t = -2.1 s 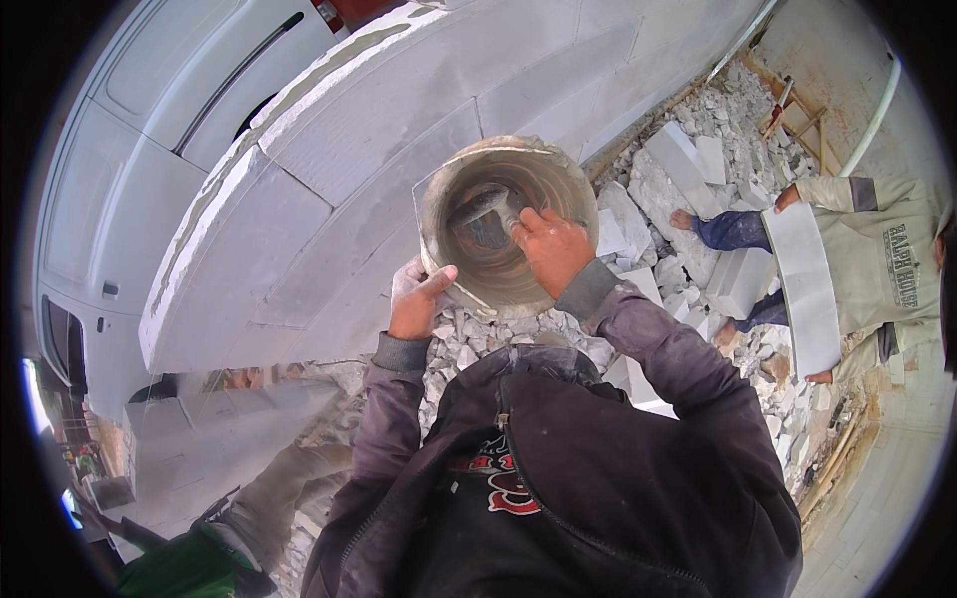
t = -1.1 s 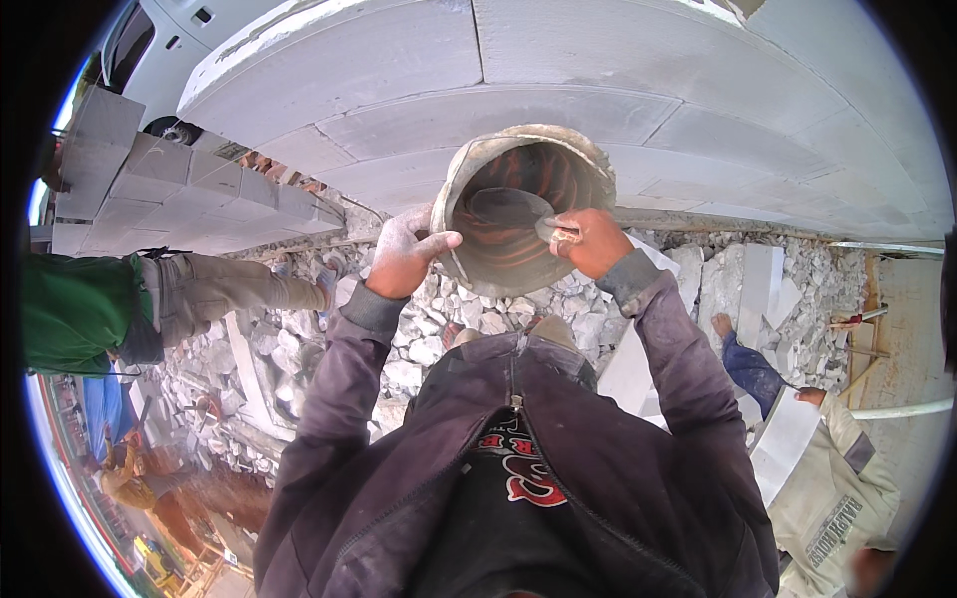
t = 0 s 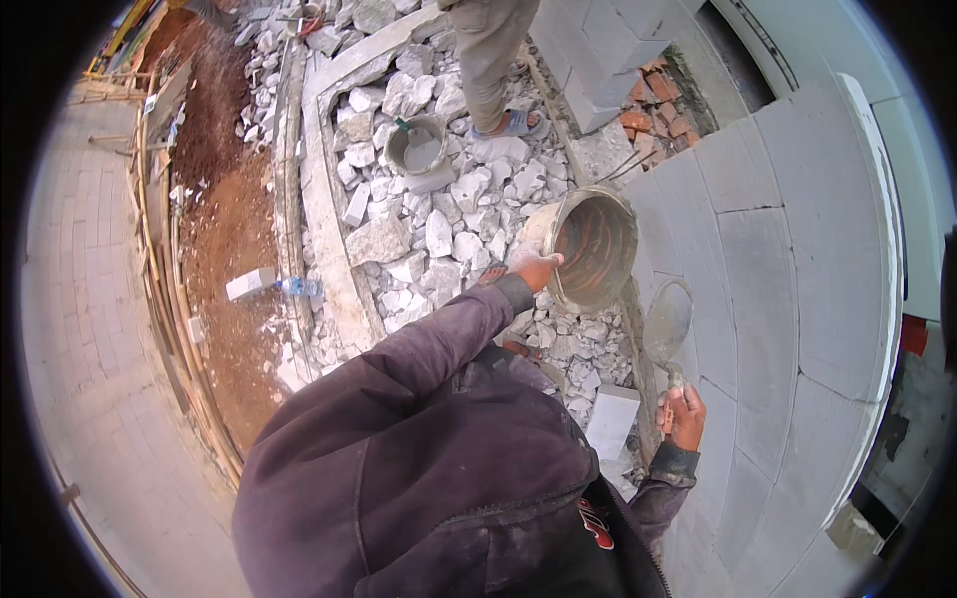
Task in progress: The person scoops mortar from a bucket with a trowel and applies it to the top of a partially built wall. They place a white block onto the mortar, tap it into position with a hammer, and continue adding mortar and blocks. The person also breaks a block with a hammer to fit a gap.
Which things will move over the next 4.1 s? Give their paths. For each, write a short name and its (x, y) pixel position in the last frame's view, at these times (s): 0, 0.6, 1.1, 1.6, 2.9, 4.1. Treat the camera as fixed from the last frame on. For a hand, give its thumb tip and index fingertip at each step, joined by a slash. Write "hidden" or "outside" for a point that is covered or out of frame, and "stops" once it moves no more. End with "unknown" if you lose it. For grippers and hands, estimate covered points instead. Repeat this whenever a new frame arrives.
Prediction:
mortar-stained bucket: (586, 250) (432, 271) (428, 298) (427, 256) (485, 170) (483, 184)
round-bladed trowel: (668, 335) (437, 142) (421, 159) (401, 136) (864, 533) (870, 481)
left hand: (561, 254)/(550, 248) (418, 287)/(417, 288) (418, 314)/(418, 316) (409, 275)/(407, 274) (556, 52)/(555, 40) (476, 180)/(475, 182)
right hand: (676, 388)/(669, 381) (459, 150)/(462, 141) (435, 156)/(437, 153) (440, 147)/(448, 150) (817, 547)/(828, 545) (791, 488)/(793, 485)

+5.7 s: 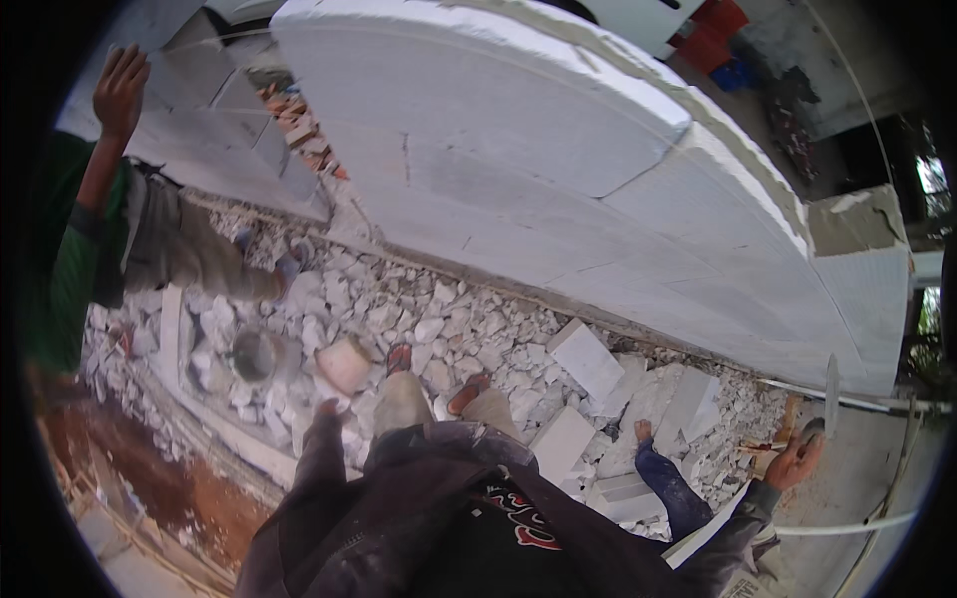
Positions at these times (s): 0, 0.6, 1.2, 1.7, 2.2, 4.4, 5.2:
round-bladed trowel: (830, 404) (414, 313) (389, 299) (456, 337) stops
large white block: (741, 481) (741, 481) (741, 481) (741, 481) (741, 481) hidden outside
left hand: (345, 412)/(334, 399) (327, 411)/(324, 411) (362, 397)/(359, 397) (390, 328)/(392, 323) (660, 437)/(676, 471) unknown
right hand: (799, 431)/(811, 424) (451, 365)/(458, 367) (422, 340)/(428, 331) (522, 400)/(528, 402) (597, 557)/(634, 574) unknown

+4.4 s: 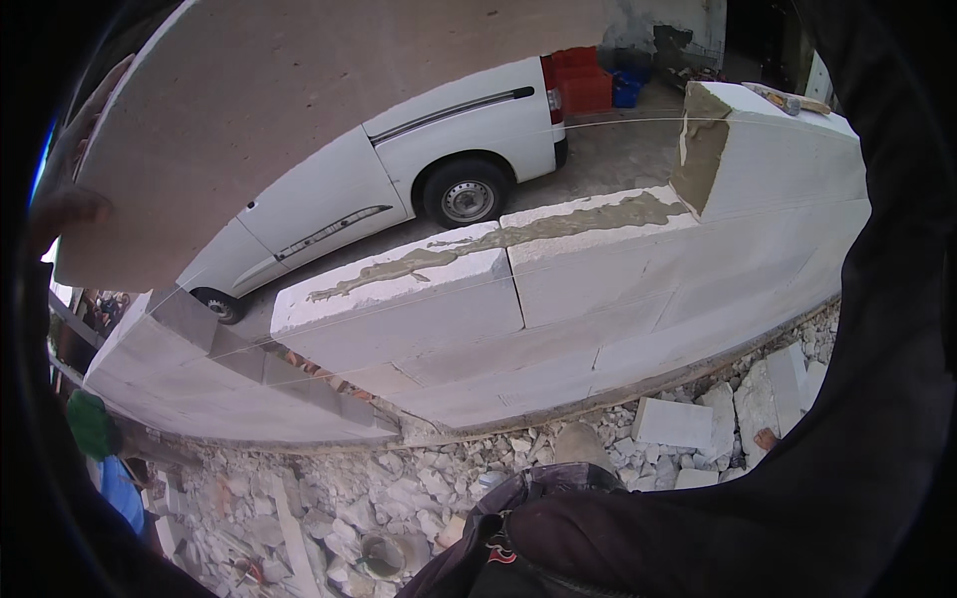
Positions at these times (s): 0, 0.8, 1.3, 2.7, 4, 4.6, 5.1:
large white block: (299, 97) (438, 163) (460, 157) (523, 181) (545, 175) (496, 191) (449, 194)
wooden-handled hatchet hammer: (787, 102) (787, 102) (787, 102) (787, 102) (822, 200) (716, 261) (693, 344)
left hand: (119, 199)/(150, 70) (259, 220)/(316, 103) (256, 226)/(308, 106) (308, 248)/(357, 139) (363, 229)/(368, 126) (359, 210)/(349, 119) (347, 336)/(322, 264)
right hand: outside (614, 85)/(504, 39) (602, 83)/(502, 32) (644, 149)/(553, 95) (792, 234)/(804, 225) (675, 279)/(695, 278) (657, 358)/(680, 350)

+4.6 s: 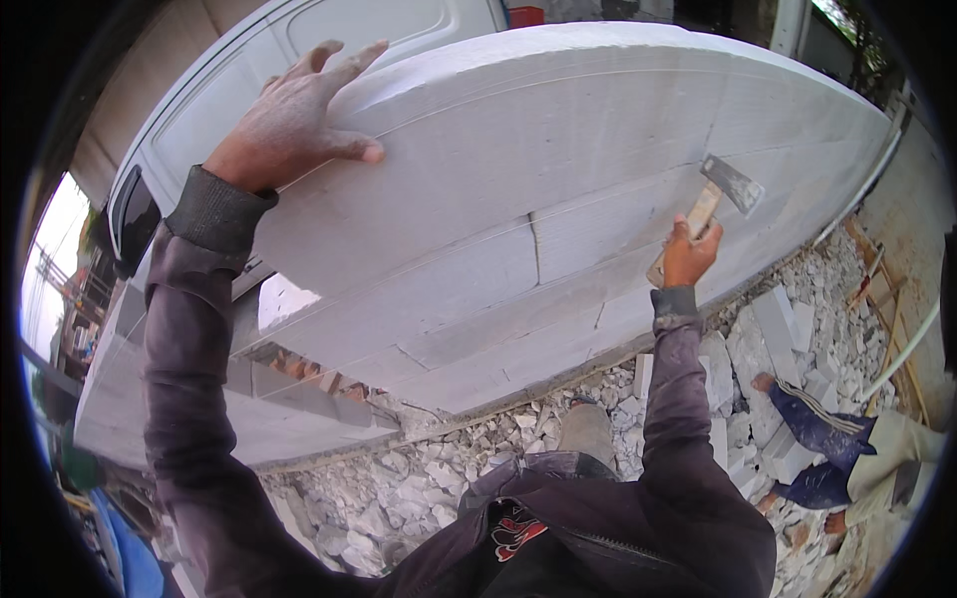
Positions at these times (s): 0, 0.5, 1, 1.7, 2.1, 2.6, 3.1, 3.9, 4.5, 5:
large white block: (501, 142) (430, 158) (438, 157) (433, 161) (454, 145) (466, 144) (468, 133) (466, 143) (468, 144) (433, 160)
wooden-handled hatchet hammer: (716, 197) (702, 281) (607, 263) (600, 205) (644, 191) (671, 172) (676, 174) (587, 212) (562, 220) (564, 254)
left hand: (377, 150)/(357, 60) (350, 317)/(311, 244) (354, 301)/(325, 236) (347, 296)/(332, 243) (339, 293)/(327, 249) (333, 289)/(316, 256) (320, 266)/(305, 236) (327, 266)/(311, 235) (333, 268)/(314, 232) (336, 269)/(311, 230)
right hand: (677, 219)/(696, 218) (673, 297)/(692, 288) (586, 294)/(605, 270) (580, 238)/(598, 219) (606, 219)/(627, 203) (629, 200)/(653, 184) (637, 202)/(659, 184) (573, 236)/(586, 220) (555, 247)/(569, 226) (544, 258)/(556, 236)

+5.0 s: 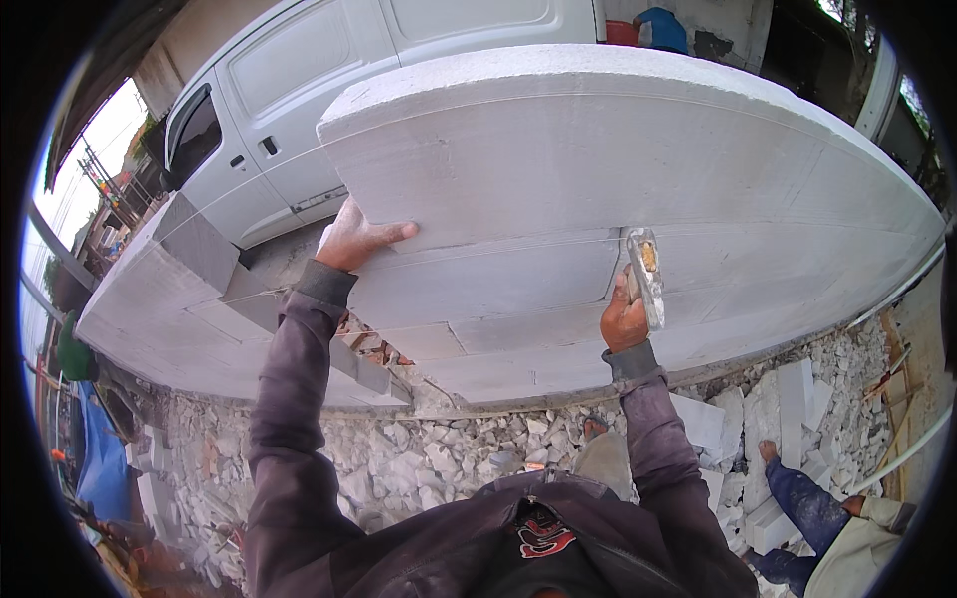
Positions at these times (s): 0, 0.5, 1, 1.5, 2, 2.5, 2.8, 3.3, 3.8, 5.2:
large white block: (538, 149) (576, 142) (585, 138) (590, 139) (589, 143) (561, 148) (551, 136) (568, 138) (562, 142) (594, 132)
wooden-handled hatchet hammer: (643, 277) (694, 257) (762, 238) (845, 87) (797, 75) (656, 1) (462, 28) (471, 33) (714, 78) (735, 221)
left hand: (416, 231)/(392, 186) (407, 254)/(392, 203) (399, 249)/(381, 201) (366, 179)/(356, 162) (379, 174)/(367, 158) (406, 172)/(387, 135) (421, 174)/(378, 117) (434, 253)/(402, 162) (426, 247)/(415, 203) (382, 183)/(367, 146)
right hand: (618, 275)/(635, 257) (668, 269)/(690, 258) (729, 250)/(751, 250) (845, 129)/(850, 106) (822, 88)/(807, 65) (694, 34)/(677, 9) (513, 38)/(501, 15) (525, 29)/(496, 31) (693, 110)/(708, 96) (707, 236)/(735, 230)

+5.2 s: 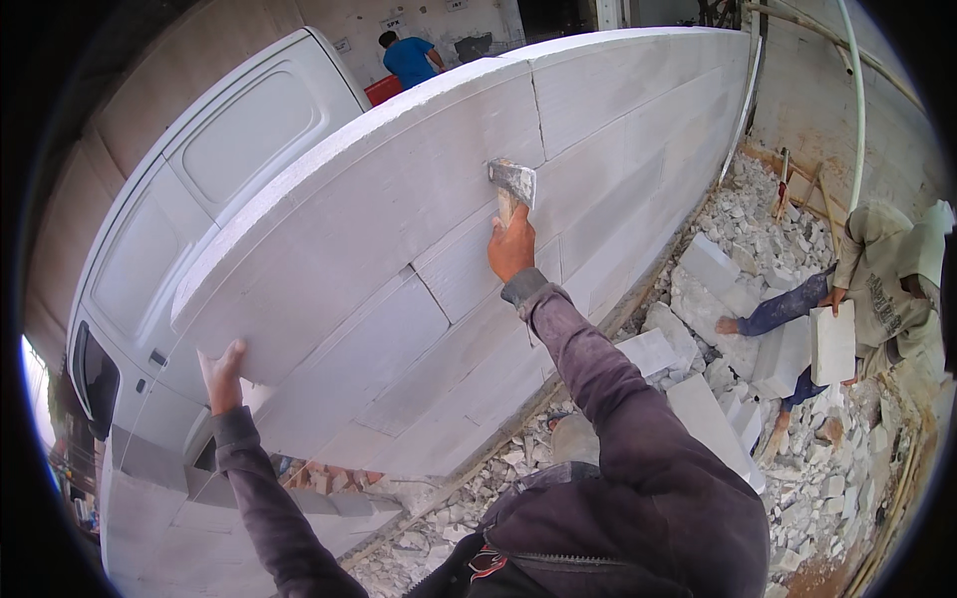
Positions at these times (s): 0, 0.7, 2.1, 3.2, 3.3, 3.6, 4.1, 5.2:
large white block: (359, 209) (317, 252) (350, 255) (331, 234) (330, 237) (317, 261) (317, 261) (294, 297)
wooden-handled hatchet hammer: (510, 191) (446, 80) (598, 181) (575, 313) (561, 317) (544, 302) hidden (472, 380)
left hand: (236, 344)/(216, 323) (251, 331)/(233, 314) (288, 380)/(249, 340) (304, 426)/(285, 398) (308, 424)/(290, 397) (315, 412)/(301, 388) (311, 414)/(302, 393) (311, 422)/(311, 403)
right hand: (496, 220)/(515, 198) (436, 128)/(442, 112) (570, 204)/(574, 197) (554, 316)/(558, 316) (531, 323)/(537, 326) (510, 316)/(522, 322) (516, 358)/(520, 364) (429, 377)/(441, 377)

